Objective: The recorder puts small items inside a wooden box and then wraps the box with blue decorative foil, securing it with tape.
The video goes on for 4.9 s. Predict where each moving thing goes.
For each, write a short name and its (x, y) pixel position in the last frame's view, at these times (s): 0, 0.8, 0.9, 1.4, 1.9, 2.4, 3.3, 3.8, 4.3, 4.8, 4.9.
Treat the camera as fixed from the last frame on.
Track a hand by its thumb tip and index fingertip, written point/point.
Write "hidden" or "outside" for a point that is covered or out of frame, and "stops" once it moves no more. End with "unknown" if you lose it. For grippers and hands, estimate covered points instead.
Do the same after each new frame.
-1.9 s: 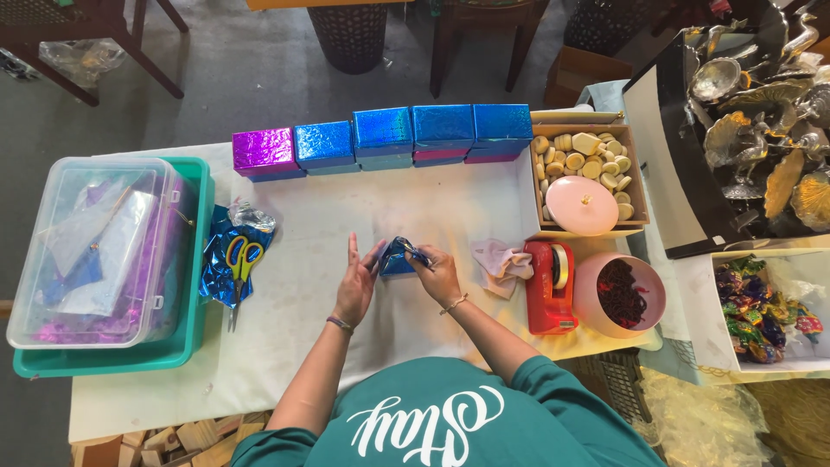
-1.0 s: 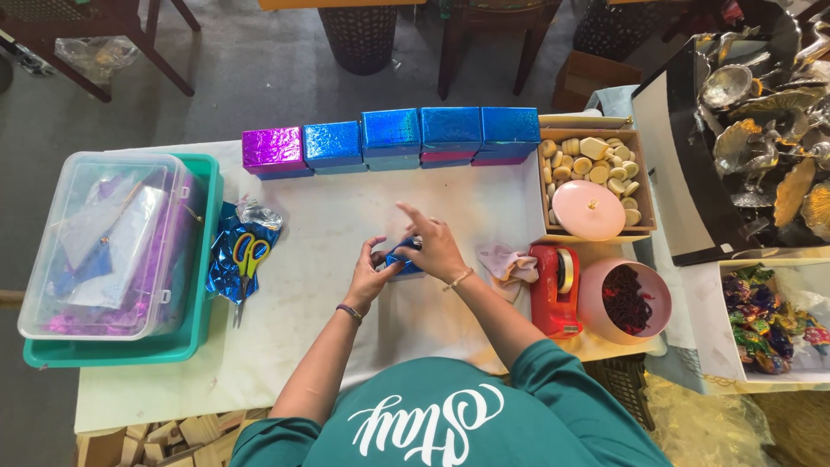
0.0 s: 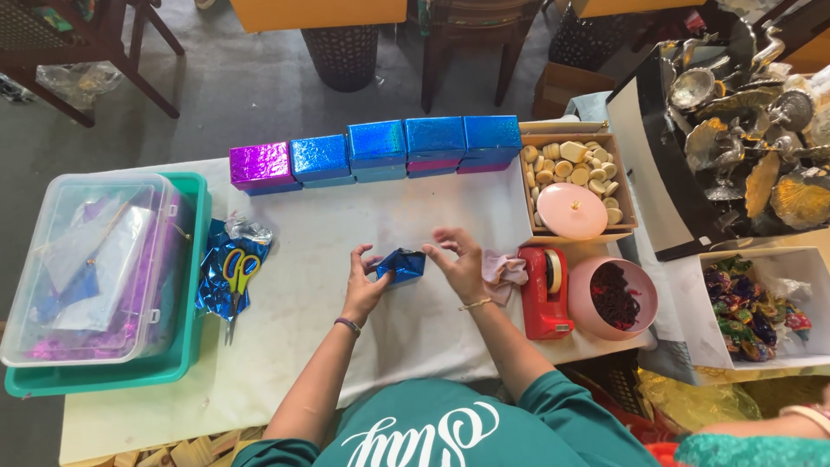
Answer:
left hand: (395, 272)/(370, 245) (395, 271)/(382, 248) (394, 270)/(381, 246) (396, 271)/(391, 269) (398, 274)/(400, 266) (396, 271)/(401, 261) (395, 278)/(389, 264) (392, 271)/(392, 261) (391, 267)/(392, 256) (399, 262)/(404, 260) (393, 259)/(398, 260)
right hand: (424, 246)/(430, 240) (415, 260)/(417, 257) (414, 259)/(417, 255) (413, 254)/(414, 247) (433, 246)/(431, 236) (416, 267)/(416, 255) (411, 269)/(401, 256) stops

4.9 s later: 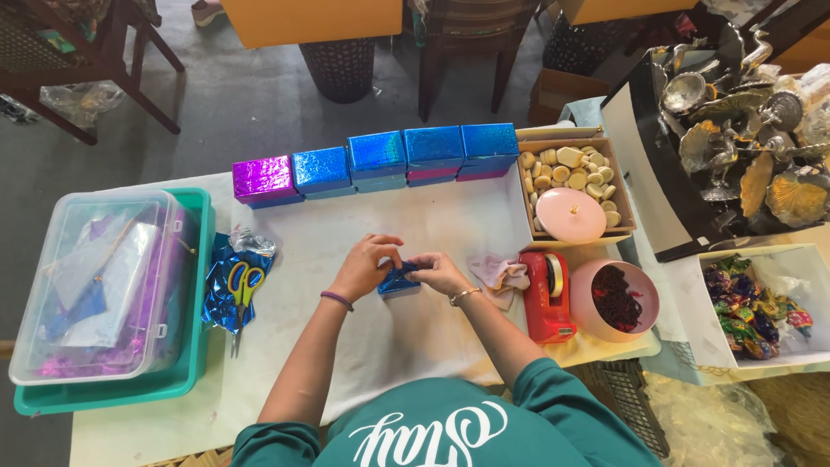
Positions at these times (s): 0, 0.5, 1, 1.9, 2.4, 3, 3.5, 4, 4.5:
small box wrapped in blue foil: (398, 279) (397, 276) (400, 280) (395, 272) (395, 271) (396, 274) (369, 257) (385, 262) (382, 254)
left hand: (390, 266)/(396, 266) (396, 281)/(395, 269) (386, 281)/(390, 274) (384, 277)/(391, 271) (384, 278)/(391, 268) (395, 280)/(386, 256) (377, 277)/(369, 256) (393, 287)/(389, 271) (385, 265)/(369, 259)
right hand: (409, 276)/(403, 267) (407, 278)/(404, 269) (411, 278)/(406, 273) (410, 275)/(404, 267) (402, 274)/(408, 268) (403, 280)/(410, 273) (504, 276)/(506, 269) (565, 315)/(569, 320) (574, 317)/(574, 316)

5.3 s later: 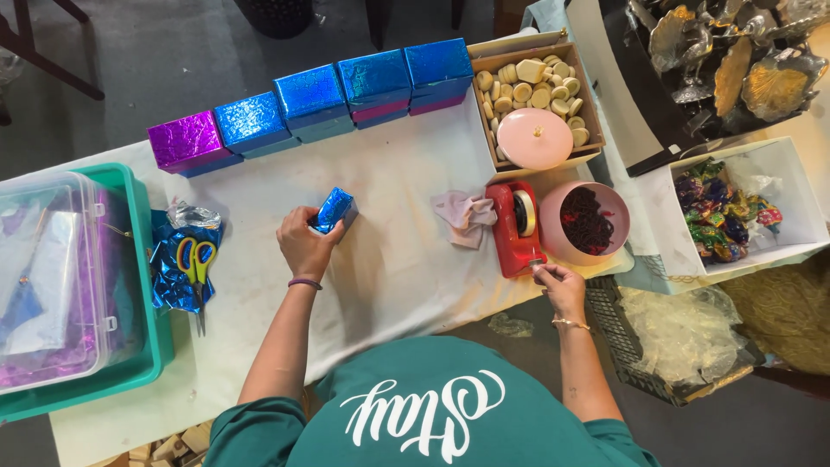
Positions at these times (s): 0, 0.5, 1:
piece of clear tape: (536, 265) (539, 276) (494, 267)
left hand: (341, 223)/(321, 219) (339, 222)/(318, 218) (322, 217)/(302, 208)
right hand: (537, 267)/(537, 268) (538, 279)/(540, 277) (493, 269)/(496, 266)

